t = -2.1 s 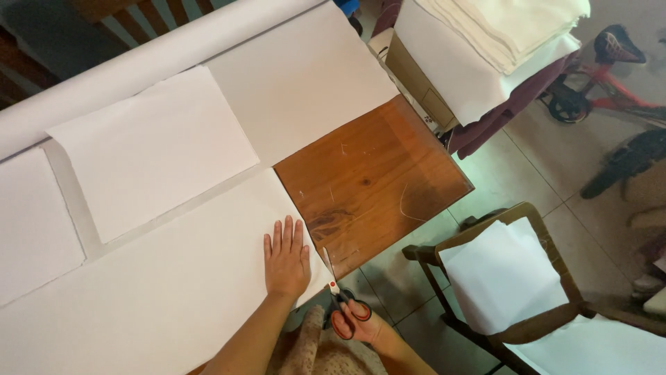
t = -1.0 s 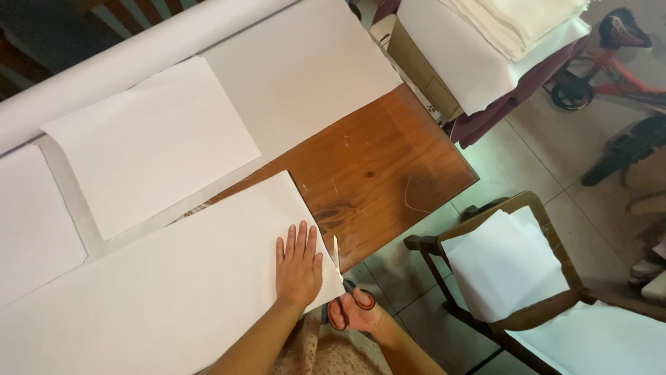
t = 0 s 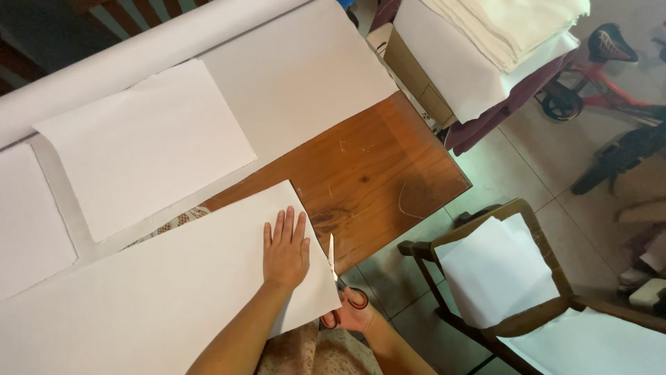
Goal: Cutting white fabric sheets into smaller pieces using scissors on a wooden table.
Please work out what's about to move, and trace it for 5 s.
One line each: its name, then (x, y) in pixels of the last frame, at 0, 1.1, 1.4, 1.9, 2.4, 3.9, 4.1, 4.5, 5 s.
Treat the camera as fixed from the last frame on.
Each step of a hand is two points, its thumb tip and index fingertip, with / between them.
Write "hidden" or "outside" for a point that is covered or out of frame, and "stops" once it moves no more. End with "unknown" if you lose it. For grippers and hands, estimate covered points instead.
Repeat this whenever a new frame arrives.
red and black scissors: (338, 285) (336, 283) (337, 285) (335, 280) (337, 286) (338, 269) (338, 265) (369, 265) (396, 255)
white fabric sheet: (151, 302) (146, 317) (149, 318) (149, 316) (146, 320) (140, 331) (141, 331) (150, 305) (170, 281)
left hand: (307, 238)/(302, 213) (317, 260)/(311, 232) (316, 258)/(312, 232) (313, 242)/(306, 216) (318, 254)/(313, 226) (320, 282)/(322, 253) (319, 285)/(323, 256) (316, 229)/(312, 203) (297, 188)/(290, 168)
right hand: (347, 288)/(331, 313) (350, 287)/(316, 296) (344, 287)/(337, 310) (340, 281)/(334, 304) (340, 292)/(340, 319) (351, 274)/(348, 308) (344, 270)/(345, 297) (352, 272)/(358, 271) (367, 259)/(374, 259)

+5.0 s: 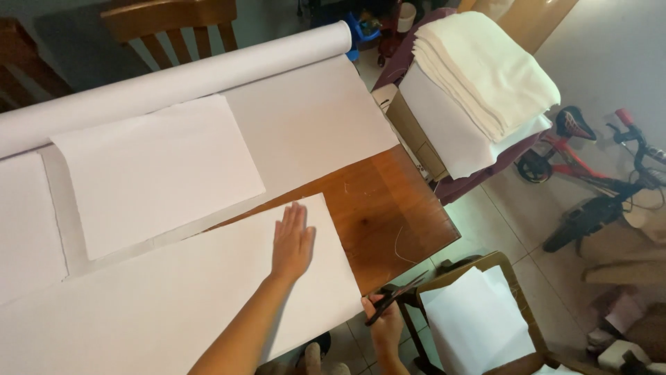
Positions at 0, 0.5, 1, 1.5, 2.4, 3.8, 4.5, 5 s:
red and black scissors: (391, 298) (373, 303) (265, 272) outside (174, 308) outside outside outside
white fabric sheet: (172, 307) (156, 332) (134, 345) outside outside outside outside outside
left hand: (308, 225)/(302, 206) (259, 310)/(240, 286) (217, 317)/(224, 300) outside outside (150, 359)/(142, 331) (177, 353)/(172, 321) (178, 355)/(175, 323)
right hand: (364, 300)/(370, 300) (350, 307)/(355, 306) (274, 292)/(281, 300) outside (169, 330)/(189, 317) outside outside outside

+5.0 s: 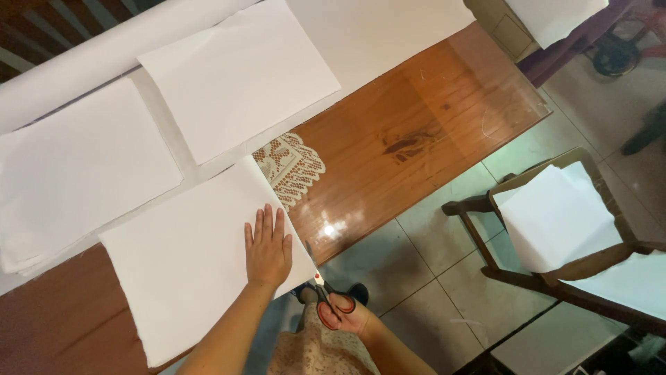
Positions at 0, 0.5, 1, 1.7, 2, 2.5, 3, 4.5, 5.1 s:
red and black scissors: (322, 286) (325, 288) (327, 282) (326, 276) (325, 276) (327, 272) (325, 266) (334, 257) (341, 249)
white fabric sheet: (203, 258) (212, 260) (220, 264) (218, 265) (221, 267) (226, 269) (229, 273) (225, 268) (226, 264)
left hand: (288, 235)/(279, 209) (297, 242)/(289, 216) (305, 252)/(299, 225) (294, 223)/(289, 198) (296, 225)/(291, 200) (304, 235)/(297, 208) (310, 243)/(304, 215) (314, 271)/(320, 244) (313, 279)/(322, 252)
right hand: (331, 293)/(328, 315) (330, 298)/(331, 320) (338, 286)/(316, 316) (336, 281)/(316, 313) (325, 286)/(320, 294) (334, 280)/(306, 289) (336, 275)/(323, 296) (346, 268)/(337, 296) (344, 261)/(347, 286)

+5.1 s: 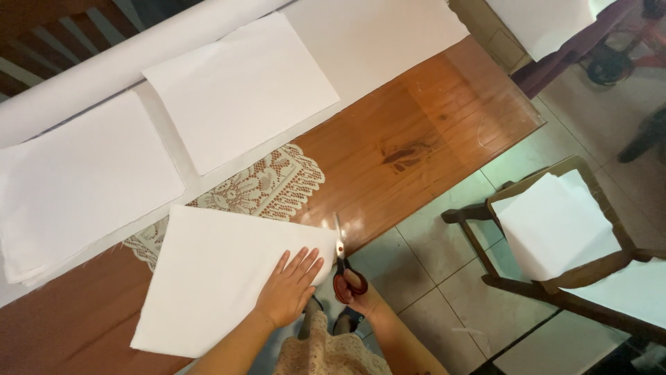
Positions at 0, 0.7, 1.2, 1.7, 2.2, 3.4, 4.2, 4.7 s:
red and black scissors: (341, 257) (377, 174) (380, 161) stops
white fabric sheet: (229, 273) (248, 250) (263, 238) (264, 248) (268, 245) (260, 203) (209, 208) (169, 212)
white fabric piece: hidden hidden hidden hidden (184, 249) (257, 103) (244, 92) (244, 92)
left hand: (315, 287)/(323, 260) (300, 197)/(286, 178) (185, 277)/(156, 277) (146, 256)/(154, 251) (141, 258)/(138, 247) (189, 114)/(181, 115) unknown
right hand: (345, 269)/(348, 294) (386, 194)/(396, 178) (320, 200)/(321, 196) (156, 255)/(168, 247) (166, 217)/(183, 227) (294, 49)/(301, 33) unknown

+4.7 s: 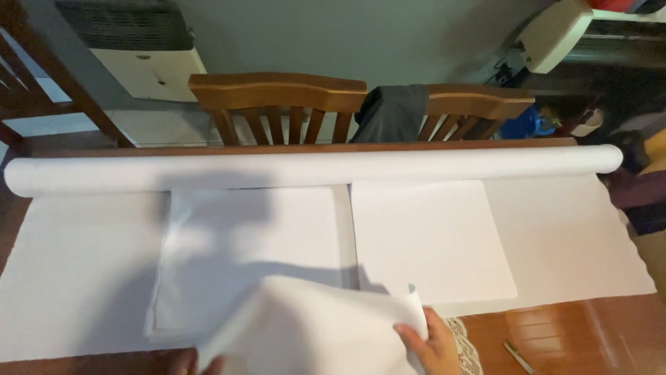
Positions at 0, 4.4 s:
left hand: (203, 340)/(191, 330) outside

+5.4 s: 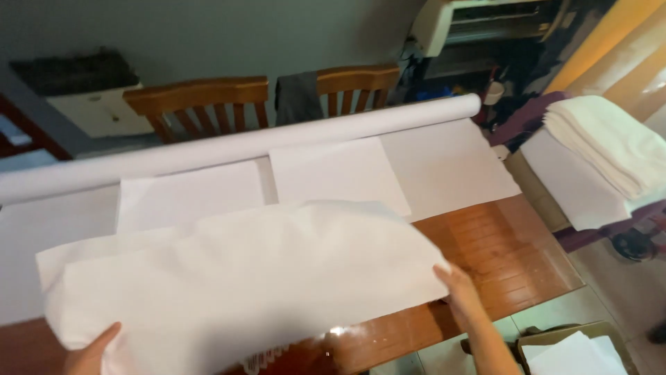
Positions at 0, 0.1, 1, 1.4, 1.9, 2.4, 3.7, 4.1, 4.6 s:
long folded white fabric sheet: (245, 286) (246, 290) (268, 326) (270, 329) (265, 322) (257, 326) (254, 326) (264, 327) (268, 326)
left hand: (121, 324)/(110, 334) (129, 336)/(117, 350) outside outside (89, 367)/outside (66, 358)/(74, 362) (69, 325)/(58, 319) (66, 353)/(66, 350) outside
right hand: (436, 268)/(429, 265) (422, 283)/(418, 284) (394, 267)/(403, 279) (403, 263)/(408, 276) (403, 270)/(404, 279) (395, 269)/(399, 277) (393, 272)/(397, 279) (399, 271)/(405, 275) (403, 268)/(407, 274)

